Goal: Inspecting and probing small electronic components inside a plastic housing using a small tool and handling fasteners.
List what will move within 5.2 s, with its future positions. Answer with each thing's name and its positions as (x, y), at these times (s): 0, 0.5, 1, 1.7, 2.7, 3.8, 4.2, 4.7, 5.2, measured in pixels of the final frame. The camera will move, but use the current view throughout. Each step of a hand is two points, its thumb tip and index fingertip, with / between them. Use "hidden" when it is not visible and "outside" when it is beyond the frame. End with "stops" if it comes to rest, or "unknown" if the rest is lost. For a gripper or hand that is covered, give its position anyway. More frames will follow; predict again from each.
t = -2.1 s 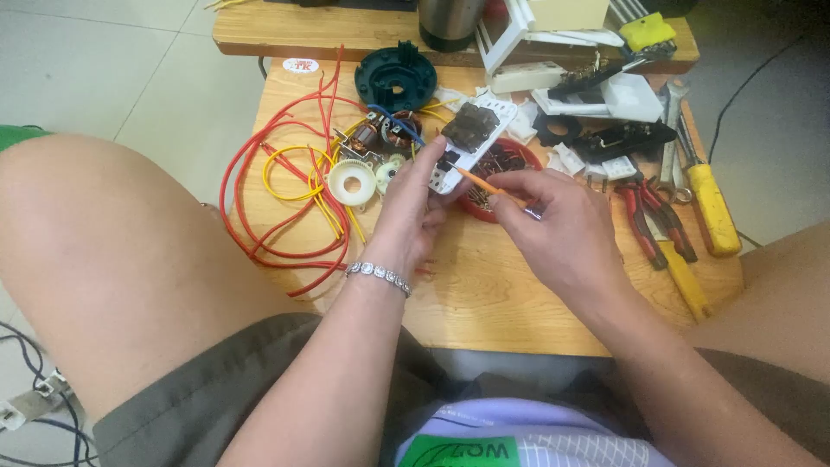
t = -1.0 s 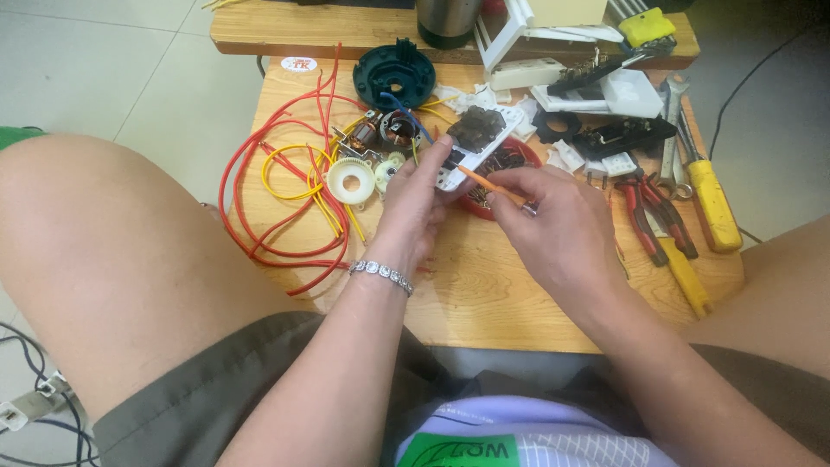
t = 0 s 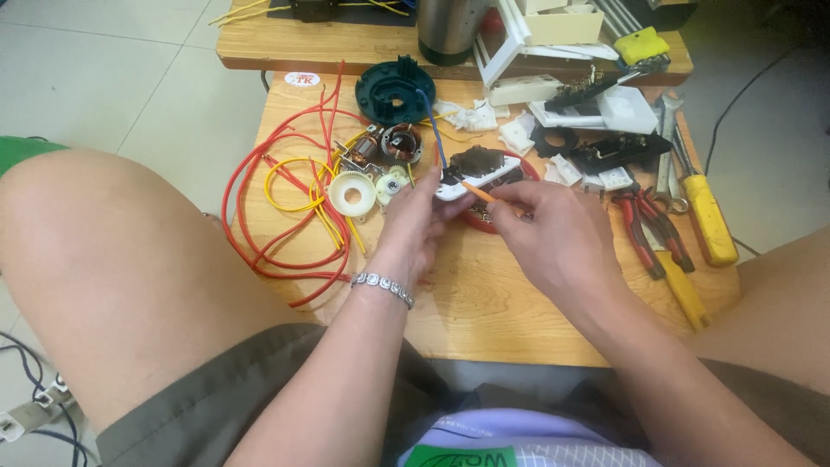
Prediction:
white plastic socket housing with blue wire: (476, 173) (477, 173) (467, 169) (467, 168) (468, 168) (471, 159) (472, 160) (469, 160) (534, 265)
small orange screwdriver: (486, 196) (485, 196) (484, 198) (488, 200) (496, 215) (489, 208) (492, 213) (522, 200) (548, 190)
short yellow-green wire: (410, 174) (412, 172) (410, 166) (410, 164) (414, 162) (415, 155) (415, 155) (411, 151) (470, 156)
left hand: (432, 161)/(436, 175) (435, 168)/(436, 174) (443, 166)/(435, 170) (450, 163)/(438, 168) (446, 168)/(442, 165) (445, 161)/(445, 159) (445, 162)/(445, 157) (447, 158)/(442, 159) (516, 238)/(514, 249)
right hand: (499, 208)/(497, 198) (503, 207)/(498, 197) (505, 211)/(496, 197) (503, 209)/(496, 198) (503, 209)/(502, 217) (495, 202)/(475, 217) (494, 197)/(495, 213) (510, 198)/(500, 211) (512, 212)/(525, 216)

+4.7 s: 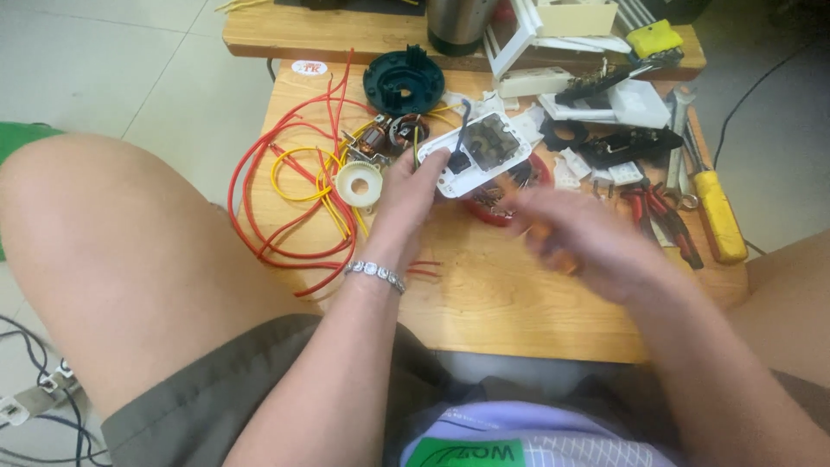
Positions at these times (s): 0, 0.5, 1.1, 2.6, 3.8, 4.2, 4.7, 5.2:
white plastic socket housing with blue wire: (475, 153) (539, 260) (500, 197) (487, 189) (510, 199) stops
small orange screwdriver: (528, 194) (554, 184) (644, 135) (628, 136) (622, 130) stops
short yellow-green wire: (416, 143) (476, 148) (556, 156) (551, 159) (557, 172) (556, 160) (553, 171) (553, 160)
left hand: (453, 150)/(448, 151) (521, 232)/(518, 244) (459, 177)/(474, 187) (454, 178)/(453, 170) (507, 178)/(503, 182) (504, 185)/(506, 183) (507, 190)/(505, 190) (508, 175)/(500, 179)
right hand: (517, 191)/(506, 205) (518, 206)/(530, 210) (613, 144)/(603, 145) (597, 149)/(589, 157) (579, 146)/(569, 130) (568, 149)/(571, 140) (570, 144)/(576, 155) (564, 143)/(572, 150)

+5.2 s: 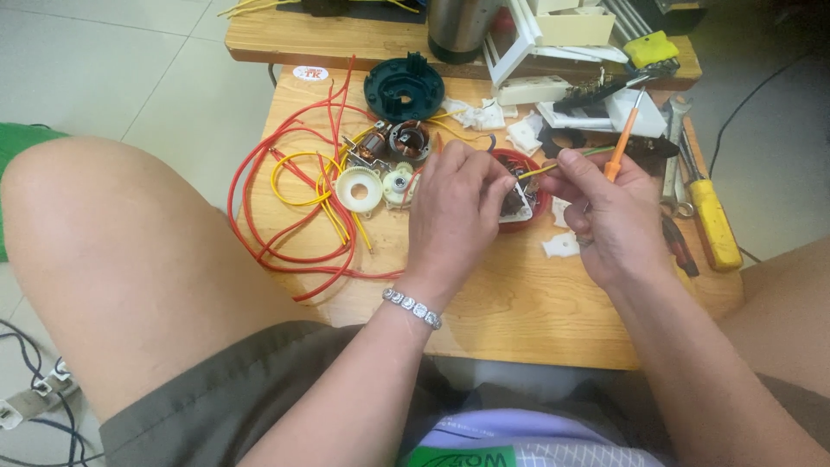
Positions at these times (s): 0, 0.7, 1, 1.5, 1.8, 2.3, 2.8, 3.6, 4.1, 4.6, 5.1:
white plastic socket housing with blue wire: (515, 204) (515, 204) (485, 199) (486, 199) (487, 197) (485, 196) (483, 193) (483, 197) (486, 197) (484, 198) (484, 204)
small orange screwdriver: (624, 139) (600, 153) (559, 143) (539, 137) (534, 136) (520, 138) (517, 140) (516, 145) (524, 139) (523, 146) (517, 149)
short yellow-green wire: (555, 166) (542, 172) (511, 170) (498, 167) (495, 166) (487, 168) (486, 168) (489, 168) (494, 165) (494, 161) (489, 157)
left hand: (511, 180)/(503, 184) (441, 161)/(438, 159) (477, 217)/(443, 160) (485, 226)/(446, 172) (485, 226)/(447, 170) (486, 226)/(447, 171) (493, 219)/(448, 167) (489, 219)/(448, 168) (487, 218)/(448, 168) (488, 218)/(451, 169) (484, 205)/(474, 181)
right hand: (567, 149)/(574, 157) (553, 165)/(560, 167) (522, 156)/(527, 163) (506, 150)/(509, 157) (504, 150)/(505, 154) (493, 159)/(500, 159) (497, 159)/(502, 156) (497, 172)/(496, 159) (500, 170)/(498, 153) (498, 173)/(497, 156) (495, 177)/(489, 161)

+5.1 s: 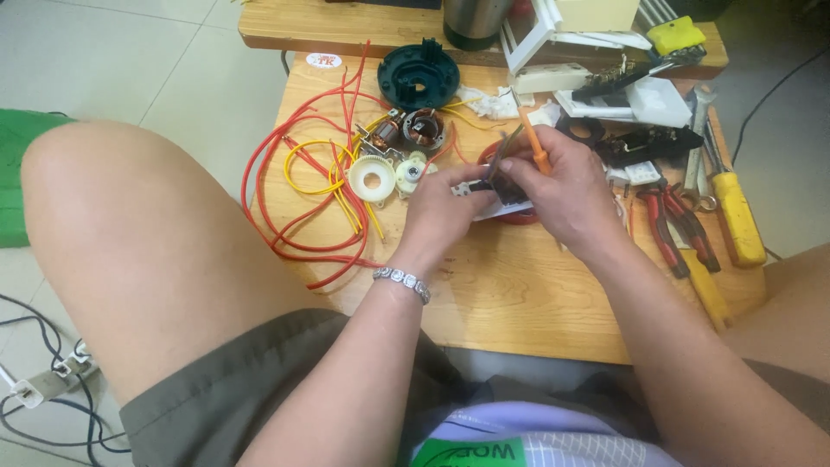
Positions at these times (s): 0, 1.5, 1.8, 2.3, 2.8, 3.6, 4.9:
white plastic socket housing with blue wire: (498, 196) (513, 145) (514, 148) (514, 152) (519, 162) (513, 178) (519, 187)
small orange screwdriver: (533, 139) (608, 120) (605, 124) (602, 130) (608, 126) (589, 113) (572, 116)
short yellow-green wire: (503, 148) (486, 121) (488, 106) (479, 116) (521, 113) (537, 126) (532, 126)
left hand: (496, 197)/(486, 172) (498, 149)/(493, 139) (490, 150)/(484, 145) (505, 156)/(494, 144) (486, 127)/(478, 132) (491, 164)/(502, 150) (519, 172)/(510, 165)
right hand: (509, 168)/(504, 152) (559, 119)/(558, 136) (555, 127)/(558, 143) (552, 133)/(553, 148) (562, 126)/(564, 148) (530, 139)/(535, 126) (518, 139)/(523, 142)

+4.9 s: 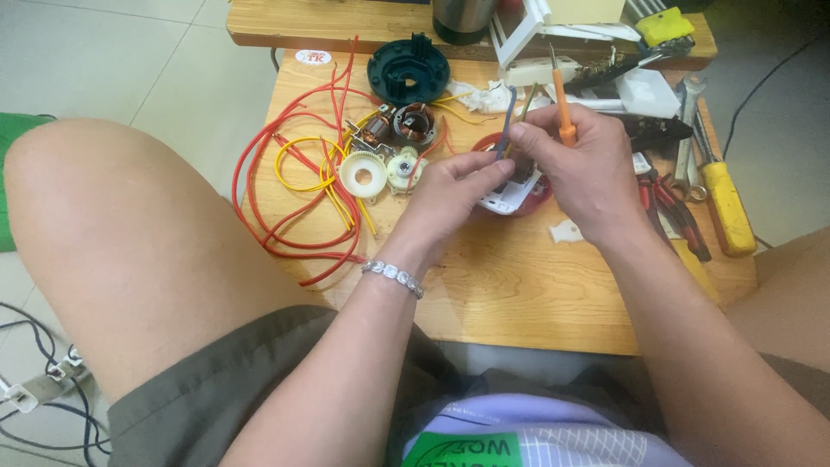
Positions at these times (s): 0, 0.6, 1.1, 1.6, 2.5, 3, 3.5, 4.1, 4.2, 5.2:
white plastic socket housing with blue wire: (511, 179) (496, 164) (483, 148) (486, 155) (474, 163) (476, 162) stops
small orange screwdriver: (563, 106) (551, 108) (515, 171) (514, 173) (502, 188) (508, 185) stops
short yellow-green wire: (523, 117) (500, 105) (449, 106) (454, 99) (480, 111) (486, 112) (491, 108) (497, 113) stops
left hand: (510, 164)/(502, 158) (493, 144)/(491, 142) (465, 133)/(474, 129) (469, 138)/(479, 134) (469, 148)/(476, 143) (471, 150)/(481, 145) (473, 148)/(483, 141) stops
right hand: (509, 130)/(513, 134) (511, 134)/(509, 123) (539, 191)/(528, 170) (541, 190)/(527, 172) (528, 197)/(511, 189) (521, 206)/(516, 187) (529, 195)/(516, 185) (522, 204)/(509, 186) (522, 206)/(508, 190) (525, 195)/(511, 194)

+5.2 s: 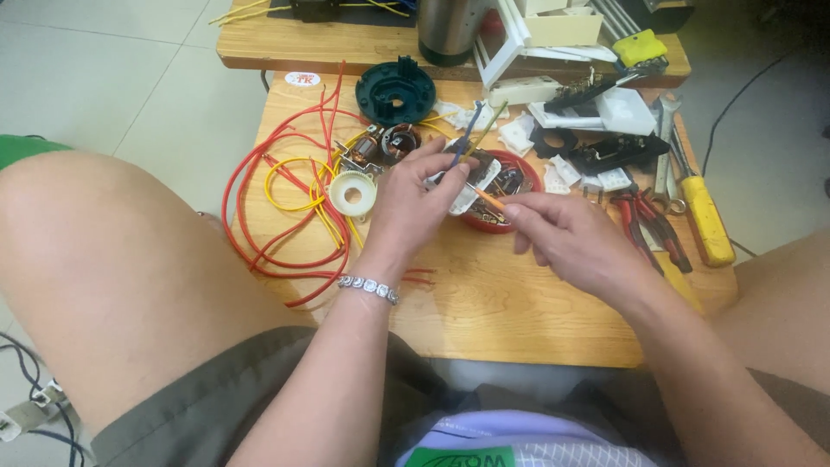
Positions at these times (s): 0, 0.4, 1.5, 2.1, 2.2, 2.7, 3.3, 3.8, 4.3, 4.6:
white plastic socket housing with blue wire: (467, 176) (473, 180) (465, 179) (452, 148) (451, 144) (454, 145) (460, 145) (463, 146) (460, 147) (467, 145)
small orange screwdriver: (497, 204) (517, 217) (497, 206) (486, 196) (482, 194) (483, 190) (485, 193) (487, 198) (484, 199) (497, 209)
left hand: (464, 168)/(473, 160) (470, 174)/(479, 165) (466, 169)/(472, 165) (464, 156)/(426, 115) (462, 157)/(418, 122) (463, 155)/(425, 125) (455, 158)/(430, 124) (463, 168)/(442, 128) (456, 167)/(435, 127) (463, 163)/(442, 123)
right hand: (512, 211)/(500, 210) (523, 203)/(503, 222) (514, 210)/(491, 194) (504, 203)/(488, 186) (499, 203)/(485, 184) (496, 202)/(484, 181) (494, 212)/(486, 187) (503, 208)/(485, 189) (490, 217)/(481, 194) (501, 199)/(473, 198)

